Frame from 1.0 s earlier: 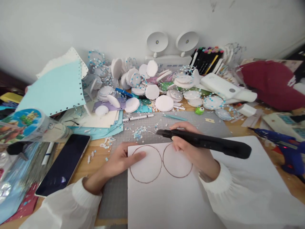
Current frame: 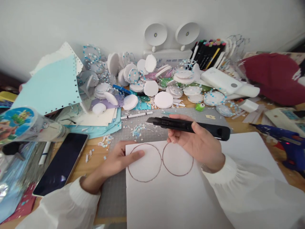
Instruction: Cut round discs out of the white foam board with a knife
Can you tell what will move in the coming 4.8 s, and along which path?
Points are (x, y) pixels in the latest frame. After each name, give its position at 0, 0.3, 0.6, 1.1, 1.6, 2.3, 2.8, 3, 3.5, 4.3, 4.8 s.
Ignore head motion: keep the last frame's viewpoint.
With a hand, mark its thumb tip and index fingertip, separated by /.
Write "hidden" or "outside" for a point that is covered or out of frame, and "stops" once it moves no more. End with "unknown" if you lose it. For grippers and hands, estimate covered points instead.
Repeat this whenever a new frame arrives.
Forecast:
black utility knife: (190, 127) (190, 130) (197, 141) (219, 168) (216, 173) (195, 186) (200, 186) (203, 187) (206, 187) (214, 170) (207, 151)
large white foam board: (200, 186) (200, 187) (202, 186) (205, 187) (206, 188) (209, 188) (207, 187) (207, 188) (205, 189) (201, 190) (201, 190)
white foam disc with brown outline: (144, 162) (145, 163) (145, 163) (146, 164) (145, 166) (145, 163) (145, 163) (145, 163) (144, 163) (137, 154) (134, 156)
left hand: (145, 151)/(140, 158) (145, 152)/(140, 158) (146, 154)/(147, 158) (147, 163)/(153, 155) (145, 164)/(152, 156) (148, 154)/(144, 159) (149, 151)/(147, 155) (148, 152)/(146, 156) (147, 151)/(146, 155) (137, 143)/(139, 142) (133, 146)/(135, 139)
right hand: (193, 121)/(174, 117) (188, 128)/(176, 121) (184, 144)/(175, 124) (189, 159)/(183, 152) (186, 164)/(177, 161) (177, 174)/(169, 169) (175, 168)/(166, 163) (177, 169)/(168, 164) (173, 166)/(165, 161) (172, 157)/(169, 155) (171, 133)/(172, 125)

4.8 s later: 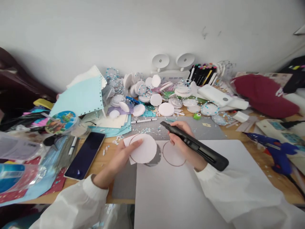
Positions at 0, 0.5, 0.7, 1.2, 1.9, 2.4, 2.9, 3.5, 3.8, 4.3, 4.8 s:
black utility knife: (195, 146) (216, 214) (197, 204) (201, 177) (203, 165) (194, 159) (182, 153) (174, 148) (171, 154) stops
large white foam board: (198, 188) (198, 190) (192, 190) (179, 188) (178, 181) stops
white foam disc with brown outline: (142, 148) (141, 165) (134, 167) (126, 210) (156, 181) (170, 165) (163, 154) (152, 142) (156, 144) (158, 145) (159, 145)
left hand: (142, 140)/(143, 137) (137, 154)/(139, 153) (131, 156)/(134, 150) (126, 181)/(136, 172) (154, 144)/(173, 160) (164, 155)/(157, 154) (175, 178)/(167, 147) (158, 158)/(160, 141) (164, 163)/(160, 145) (164, 164)/(161, 142) (164, 164)/(161, 142)
right hand: (170, 133)/(171, 127) (193, 188)/(183, 178) (179, 180)/(170, 173) (188, 158)/(178, 151) (196, 159)/(194, 146) (183, 149)/(179, 146) (183, 145)/(173, 151) (170, 150)/(170, 147) (167, 157)/(166, 151) (166, 158)/(166, 150) (167, 156)/(168, 148)

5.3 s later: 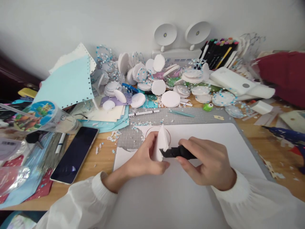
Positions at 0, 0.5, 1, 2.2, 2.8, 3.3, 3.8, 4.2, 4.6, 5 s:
black utility knife: (185, 152) (189, 155) (194, 156) (194, 157) (195, 154) (209, 148) (198, 150) (199, 148) (200, 141) (200, 151)
white foam disc with brown outline: (162, 144) (158, 143) hidden (157, 150) (156, 151) (153, 152) (166, 170) (163, 155) (163, 154) (157, 151)
right hand: (178, 156)/(179, 149) (169, 157)/(174, 147) (166, 157)/(173, 146) (172, 155)/(179, 157) (175, 150)/(186, 156) (188, 141)/(193, 155) (175, 140)/(177, 145) (177, 141)/(178, 136) (182, 132)/(182, 138) (183, 147)/(190, 137)

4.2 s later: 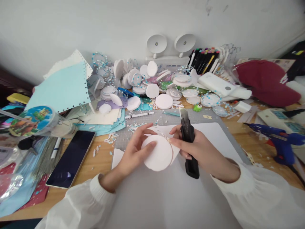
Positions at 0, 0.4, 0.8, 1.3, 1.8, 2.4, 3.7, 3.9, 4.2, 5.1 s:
black utility knife: (189, 144) (190, 138) (192, 148) (179, 141) (171, 153) stops
white foam disc with brown outline: (158, 153) (159, 152) (152, 149) (150, 147) (153, 150) (154, 152) (153, 152) (153, 153) (154, 154) (156, 155)
left hand: (155, 142)/(156, 130) (163, 167)/(160, 138) (159, 162)/(153, 133) (160, 158)/(149, 135) (157, 163)/(149, 143) (158, 166)/(153, 144) (154, 167)/(152, 146) (155, 167)/(152, 146) (156, 168)/(152, 146) (155, 171)/(155, 149)
right hand: (170, 138)/(171, 135) (174, 130)/(175, 136) (177, 146)/(183, 136) (170, 142)/(175, 140) (164, 159)/(167, 153) (165, 163)/(166, 154) (166, 159)/(168, 152) (166, 159)/(168, 152) (167, 159)/(168, 152) (165, 161)/(167, 154)

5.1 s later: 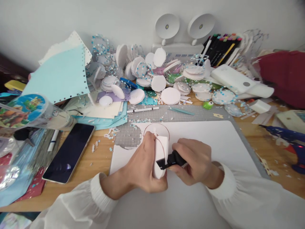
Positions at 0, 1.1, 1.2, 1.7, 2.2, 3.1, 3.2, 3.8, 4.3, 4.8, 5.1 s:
black utility knife: (177, 158) (182, 152) (182, 153) (181, 159) (182, 154) (183, 148) (183, 150) (183, 154) (177, 138) (170, 135) (170, 135)
white foam disc with brown outline: (160, 156) (159, 154) (159, 155) (161, 158) (159, 159) (158, 150) (158, 151) (158, 156) (148, 143) (142, 134) (141, 135)
left hand: (158, 173)/(160, 150) (159, 171)/(163, 142) (159, 172)/(162, 143) (159, 176)/(163, 148) (156, 176)/(162, 148) (164, 168)/(161, 130) (159, 168)/(162, 134) (158, 174)/(165, 137) (155, 157)/(154, 133) (150, 148)/(151, 131) (150, 149)/(151, 131)
right hand: (172, 166)/(173, 155) (176, 158)/(177, 151) (176, 160)/(178, 153) (176, 167)/(176, 156) (177, 161)/(177, 152) (176, 153)/(178, 148) (175, 156)/(177, 151) (176, 161)/(178, 153) (181, 138)/(173, 130) (180, 139)/(168, 125) (180, 139)/(168, 127)

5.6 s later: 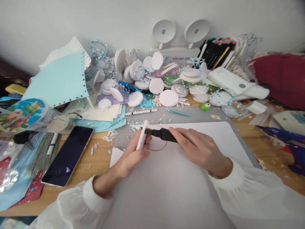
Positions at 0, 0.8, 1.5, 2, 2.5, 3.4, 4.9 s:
black utility knife: (172, 135) (181, 156) (181, 152) (182, 151) (182, 157) (202, 126) (193, 140)
white foam disc with brown outline: (142, 137) (153, 162) (152, 156) (150, 153) (153, 161) (157, 160) (162, 161)
left hand: (148, 151)/(152, 137) (153, 180)/(160, 146) (155, 174)/(158, 147) (154, 168)/(153, 145) (151, 178)/(156, 149) (160, 174)/(159, 142) (161, 155)/(159, 144)
right hand: (183, 138)/(168, 129) (172, 163)/(179, 155) (170, 155)/(181, 154) (171, 155)/(181, 156) (173, 161)/(182, 158) (184, 129)/(196, 136) (174, 139)/(176, 144)

